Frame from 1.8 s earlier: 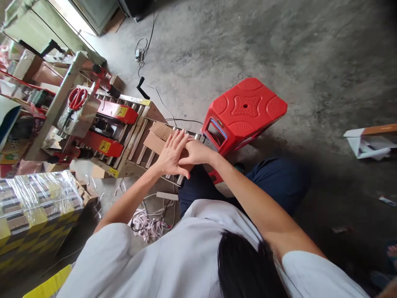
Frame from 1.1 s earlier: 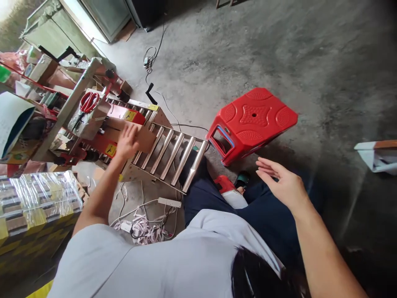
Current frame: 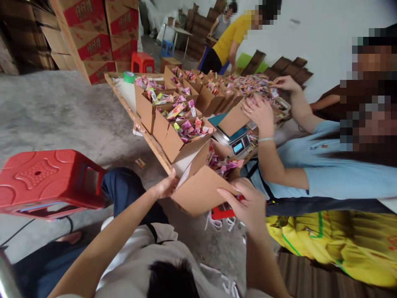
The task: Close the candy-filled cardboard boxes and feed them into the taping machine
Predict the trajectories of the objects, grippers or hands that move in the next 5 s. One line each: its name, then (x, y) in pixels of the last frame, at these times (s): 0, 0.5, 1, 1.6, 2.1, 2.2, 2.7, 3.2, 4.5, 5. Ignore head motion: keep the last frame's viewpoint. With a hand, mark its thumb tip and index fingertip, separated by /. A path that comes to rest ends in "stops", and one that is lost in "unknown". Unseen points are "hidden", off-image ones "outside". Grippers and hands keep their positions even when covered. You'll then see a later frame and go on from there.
candy-filled cardboard box: (205, 180) outside hidden outside hidden outside outside outside hidden hidden
candy-filled cardboard box: (241, 116) (241, 116) (241, 116) (241, 116) (241, 116) (241, 116) (241, 116) (241, 116) (241, 116) (206, 192)
right hand: (221, 189)/(230, 198) (100, 244)/(106, 255) outside outside outside outside outside outside (191, 164)/(201, 155) (229, 217)/(236, 226)

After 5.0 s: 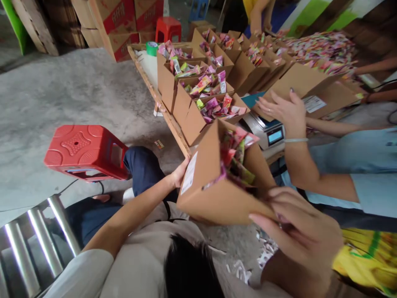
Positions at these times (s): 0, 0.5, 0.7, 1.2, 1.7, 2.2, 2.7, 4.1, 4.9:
candy-filled cardboard box: (225, 178) (20, 226) outside outside outside outside outside hidden hidden
candy-filled cardboard box: (307, 93) (307, 93) (307, 93) (307, 93) (307, 93) (307, 93) (307, 93) (307, 93) (237, 149)
left hand: (186, 152)/(203, 168) outside/(22, 205) outside outside outside outside outside (83, 197)/(86, 179) unknown
right hand: (252, 209)/(261, 220) (78, 210)/(83, 216) (30, 229)/(42, 233) outside outside outside outside (118, 174)/(114, 171) (241, 163)/(246, 168)

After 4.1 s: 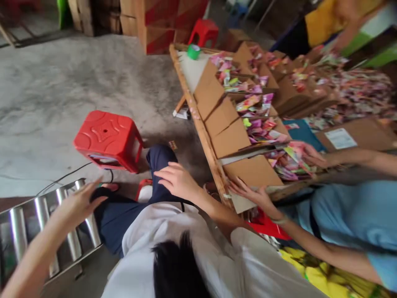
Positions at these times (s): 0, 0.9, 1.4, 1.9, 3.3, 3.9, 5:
candy-filled cardboard box: (267, 168) (289, 180) (218, 218) outside outside outside outside
right hand: (162, 177)/(157, 173) (291, 194)/(292, 200) (266, 257)/(255, 265) (64, 215)/(57, 225) (46, 239)/outside (43, 239)/(30, 238) (38, 237)/(26, 211)

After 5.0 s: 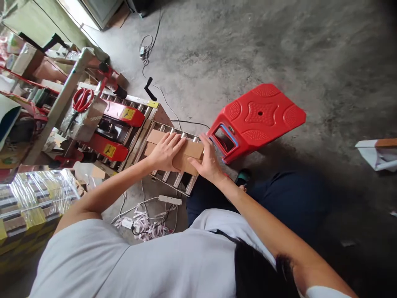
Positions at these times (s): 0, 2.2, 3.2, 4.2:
candy-filled cardboard box: hidden (188, 174) (171, 155) (176, 173)
right hand: (190, 159)/(197, 137) (224, 168)/(216, 174) (187, 149)/(175, 144) (187, 175)/(177, 149)

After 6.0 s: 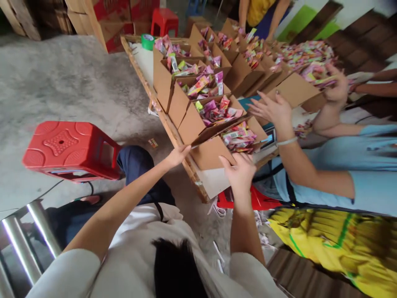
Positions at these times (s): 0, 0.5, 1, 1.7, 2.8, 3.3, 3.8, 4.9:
candy-filled cardboard box: (228, 144) (174, 197) outside outside outside hidden hidden hidden
candy-filled cardboard box: (208, 118) (208, 118) (208, 118) (208, 118) (208, 118) (208, 118) (208, 118) (79, 195)
right hand: (222, 155)/(227, 162) (208, 244)/(190, 252) outside outside outside (35, 202)/(38, 197) (190, 127)/(199, 117) (87, 246)/(106, 237)

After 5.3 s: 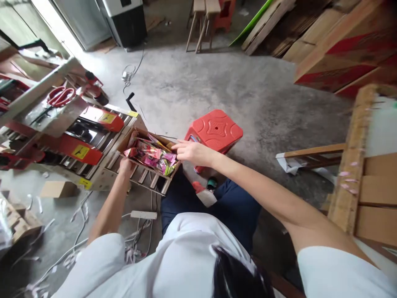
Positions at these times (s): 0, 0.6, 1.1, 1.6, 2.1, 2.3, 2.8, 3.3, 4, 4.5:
candy-filled cardboard box: (151, 154) (151, 151) (153, 152) (153, 154) (151, 151) (144, 147) (105, 129) hidden hidden hidden
left hand: (139, 151)/(139, 154) (141, 157)/(146, 151) (148, 152)/(145, 145) (151, 156)/(158, 154) (171, 182)/(172, 148) (165, 176)/(167, 149) (123, 149)/(127, 130) (301, 223)/(310, 219) outside unknown
right hand: (182, 155)/(180, 162) (151, 168)/(148, 153) (169, 138)/(163, 131) (157, 153)/(158, 143) (162, 177)/(157, 157) (184, 161)/(183, 144) (210, 179)/(205, 174) outside unknown

